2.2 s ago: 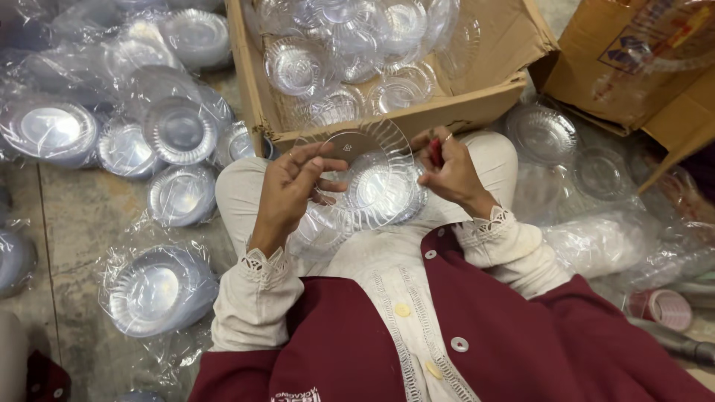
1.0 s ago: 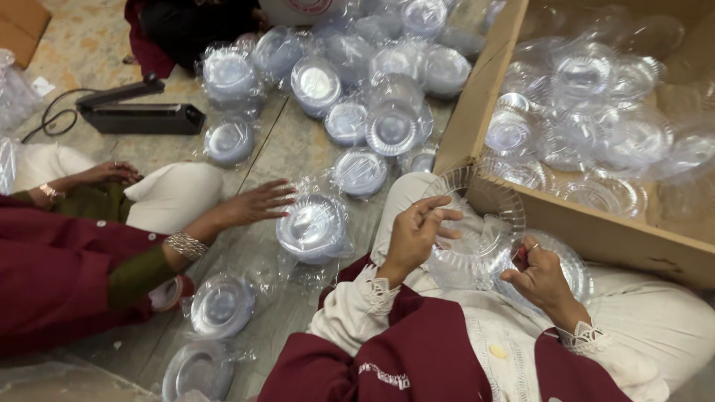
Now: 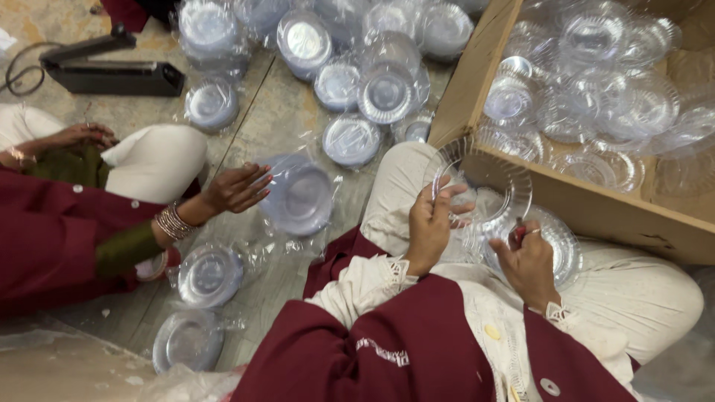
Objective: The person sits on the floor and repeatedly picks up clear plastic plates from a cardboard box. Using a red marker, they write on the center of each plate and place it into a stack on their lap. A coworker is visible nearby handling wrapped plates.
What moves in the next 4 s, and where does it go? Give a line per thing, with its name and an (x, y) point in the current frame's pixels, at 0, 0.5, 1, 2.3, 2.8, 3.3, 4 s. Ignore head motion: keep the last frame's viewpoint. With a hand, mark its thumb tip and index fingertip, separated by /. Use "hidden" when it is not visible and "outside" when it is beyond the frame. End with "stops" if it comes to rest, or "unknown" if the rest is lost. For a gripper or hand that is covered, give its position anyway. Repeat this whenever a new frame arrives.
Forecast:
red pen-like tool: (518, 232) (539, 224) (541, 238) (532, 246) (526, 247) (531, 242) (534, 244)
clear plastic plate: (483, 188) (487, 171) (485, 208) (484, 237) (476, 234) stops
left hand: (444, 192)/(448, 176) (450, 188)/(457, 174) (452, 188)/(455, 164) (460, 206)/(480, 179) (460, 202)/(465, 186) (457, 198)/(467, 185) (465, 202)/(476, 188)
right hand: (493, 242)/(516, 240) (520, 213)/(528, 212) (526, 218)/(523, 218) (509, 232)/(505, 234) (502, 233)/(498, 234) (511, 229)/(507, 229) (513, 229)/(513, 227)

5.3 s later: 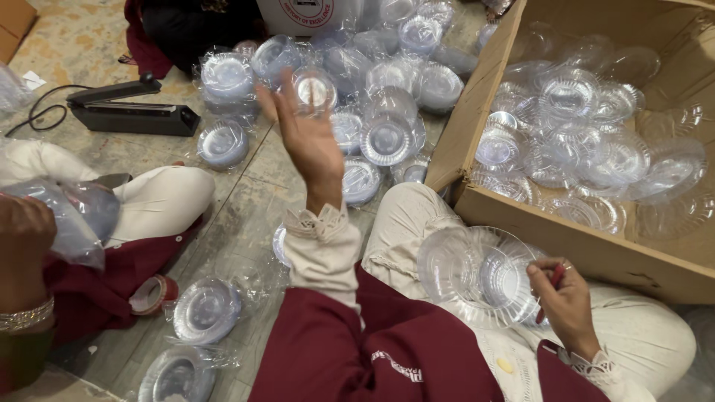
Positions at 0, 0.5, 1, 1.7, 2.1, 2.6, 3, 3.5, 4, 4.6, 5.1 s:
red pen-like tool: (552, 288) (545, 291) (576, 279) (545, 263) (536, 263) (518, 264) (515, 274) (530, 272) (545, 284) (526, 283) (542, 265)
clear plastic plate: (492, 277) (479, 275) (519, 266) (476, 224) (480, 236) (484, 206) (479, 226) (482, 280) (479, 272) (479, 238) (461, 235)
left hand: (278, 100)/(270, 82) (522, 68)/(598, 75) outside (458, 214)/(461, 205) (313, 60)/(325, 60) (477, 225)/(481, 216) (449, 235)/(443, 211) (456, 267)/(478, 249) (453, 238)/(462, 224) (448, 240)/(459, 233) (432, 229)/(441, 220)
right hand: (531, 269)/(532, 268) (528, 275)/(528, 275) (566, 254)/(567, 254) (531, 244)/(530, 235) (526, 245)/(528, 241) (518, 240)/(518, 236) (512, 249)/(507, 254) (525, 253)/(521, 260) (534, 268)/(528, 270) (525, 263)/(523, 267) (545, 251)/(540, 236)

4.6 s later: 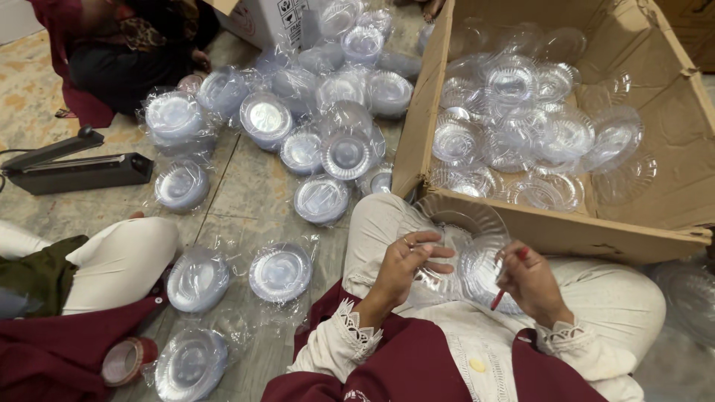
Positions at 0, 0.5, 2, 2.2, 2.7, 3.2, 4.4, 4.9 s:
red pen-like tool: (511, 275) (522, 256) (492, 264) (486, 264) (498, 271) (591, 289) (464, 253) (521, 246)
clear plastic plate: (458, 240) (443, 243) (459, 222) (458, 219) (465, 223) (534, 259) (520, 277) (520, 277)
clear plastic plate: hidden hidden hidden hidden hidden hidden (423, 282) (458, 234)
small stack of clear plates: (430, 268) (430, 268) (430, 268) (430, 268) (430, 268) (430, 268) (421, 297) (402, 277)
left hand: (429, 247)/(439, 238) (411, 240)/(418, 228) (418, 238)/(421, 227) (418, 236)/(420, 224) (421, 236)/(425, 224) (408, 232)/(402, 223) (404, 266)/(405, 250) (383, 261)/(385, 234)
right hand: (506, 256)/(506, 259) (523, 242)/(515, 228) (473, 275)/(491, 269) (467, 278)/(486, 266) (480, 270)/(495, 275) (571, 263)/(571, 268) (447, 257)/(446, 257) (503, 228)/(503, 233)

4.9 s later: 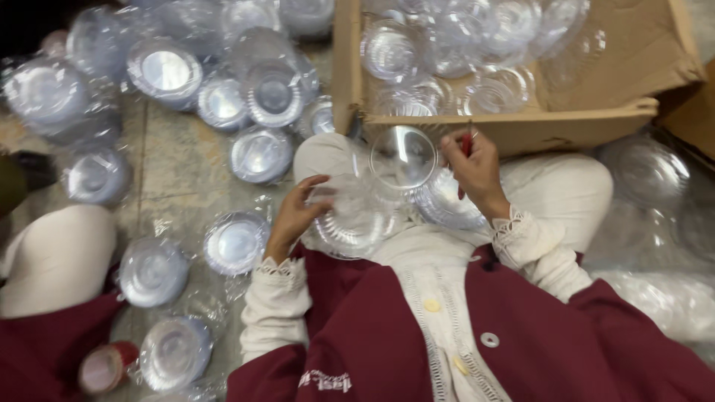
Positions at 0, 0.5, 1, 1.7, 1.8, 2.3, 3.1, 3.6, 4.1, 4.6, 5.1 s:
red pen-like tool: (465, 156) (484, 175) (471, 189) (473, 180) (461, 190) (471, 173) (449, 182) (491, 172) (477, 187) (465, 176) (463, 182)
clear plastic plate: (402, 159) (416, 167) (411, 173) (400, 166) (402, 155) (396, 149) (389, 142) (424, 179) (410, 169) (392, 155) (399, 161)
left hand: (334, 204)/(331, 177) (358, 169)/(354, 145) (415, 192)/(403, 166) (393, 177)/(397, 166) (389, 176)/(394, 166) (387, 178)/(389, 167) (386, 172)/(385, 162) (401, 195)/(407, 184) (401, 188)/(401, 174) (384, 182)/(387, 172) (393, 186)/(395, 177)
right hand: (444, 142)/(446, 147) (468, 153)/(472, 155) (455, 168)/(460, 171) (469, 156)/(458, 166) (471, 162)/(455, 175) (441, 210)/(463, 164) (425, 203)/(447, 183) (473, 163)/(471, 153) (460, 168)/(457, 172) (436, 210)/(456, 160) (443, 213)/(461, 182)

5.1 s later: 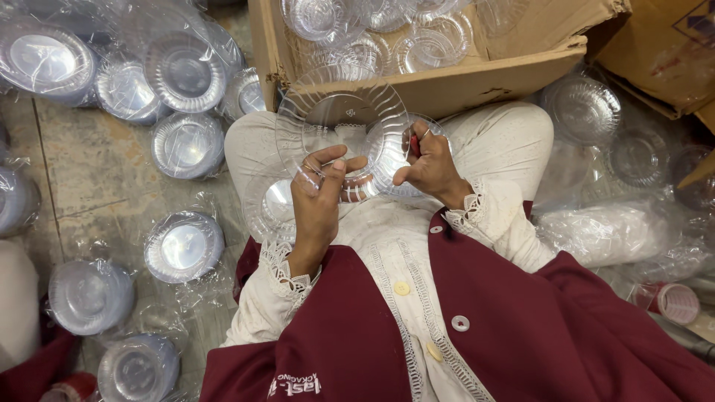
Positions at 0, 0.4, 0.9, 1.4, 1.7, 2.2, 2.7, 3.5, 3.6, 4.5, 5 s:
red pen-like tool: (413, 146) (410, 148) (406, 144) (401, 148) (389, 157) (417, 138) (406, 150) (412, 146) (413, 144) (416, 153) (406, 142)
clear plastic plate: (343, 134) (338, 132) (336, 133) (331, 130) (324, 129) (347, 138) (338, 137) (339, 145) (340, 143) (335, 118) (333, 117)
left hand: (340, 162)/(341, 152) (337, 160)/(339, 149) (334, 161)/(336, 150) (333, 158)/(334, 146) (330, 156)/(330, 145) (335, 168)/(341, 158) (331, 166)/(336, 155) (329, 172)/(335, 163) (329, 172)/(335, 163) (337, 147)/(333, 128) (342, 157)/(347, 147)
right hand: (398, 183)/(412, 146) (393, 175)/(411, 151) (393, 169)/(405, 148) (381, 176)/(401, 151) (372, 167)/(390, 160) (409, 178)/(424, 140) (398, 169)/(411, 156) (407, 170)/(419, 150) (409, 168)/(420, 150) (396, 131)/(400, 134) (376, 183)/(400, 143)

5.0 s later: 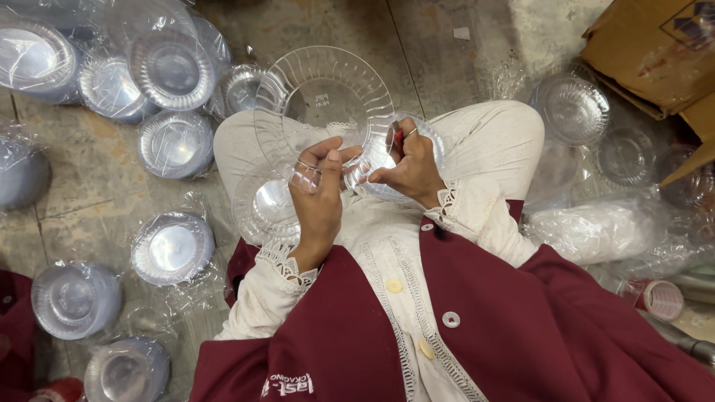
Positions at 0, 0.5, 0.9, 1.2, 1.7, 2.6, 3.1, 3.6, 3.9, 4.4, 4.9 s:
red pen-like tool: (398, 138) (392, 143) (380, 151) (385, 165) (422, 143) (612, 115) (536, 32) (480, 125) (421, 133) (358, 153) (478, 144)
clear plastic plate: (324, 114) (317, 117) (313, 121) (314, 111) (347, 150) (559, 85) (531, 2) (423, 156) (392, 154) stops
clear plastic plate: hidden hidden hidden hidden hidden hidden hidden hidden (301, 203) (303, 189) (423, 87)
small stack of clear plates: (277, 204) (277, 204) (277, 204) (277, 204) (277, 204) (277, 204) (277, 204) (277, 204) (289, 213) (274, 219) (276, 207)
open cardboard box of plates: (416, 33) (416, 33) (416, 33) (416, 33) (416, 33) (426, 34) outside (387, 40) stops
left hand: (334, 154)/(339, 144) (330, 152)/(334, 141) (326, 151)/(331, 140) (322, 147)/(318, 136) (336, 173)/(334, 163) (303, 73)/(297, 92) (314, 19)/outside (254, 99)/(234, 100) (275, 213)/(261, 209) (265, 188)/(263, 178) (249, 183)/(250, 176)
right hand: (368, 181)/(392, 140) (370, 177)/(391, 153) (364, 167)/(381, 155) (374, 169)/(385, 166) (402, 134)/(396, 125) (606, 78)/(604, 88) outside (459, 125)/(469, 124) (403, 142)/(414, 141) (336, 152)/(340, 154) (470, 114)/(469, 110)

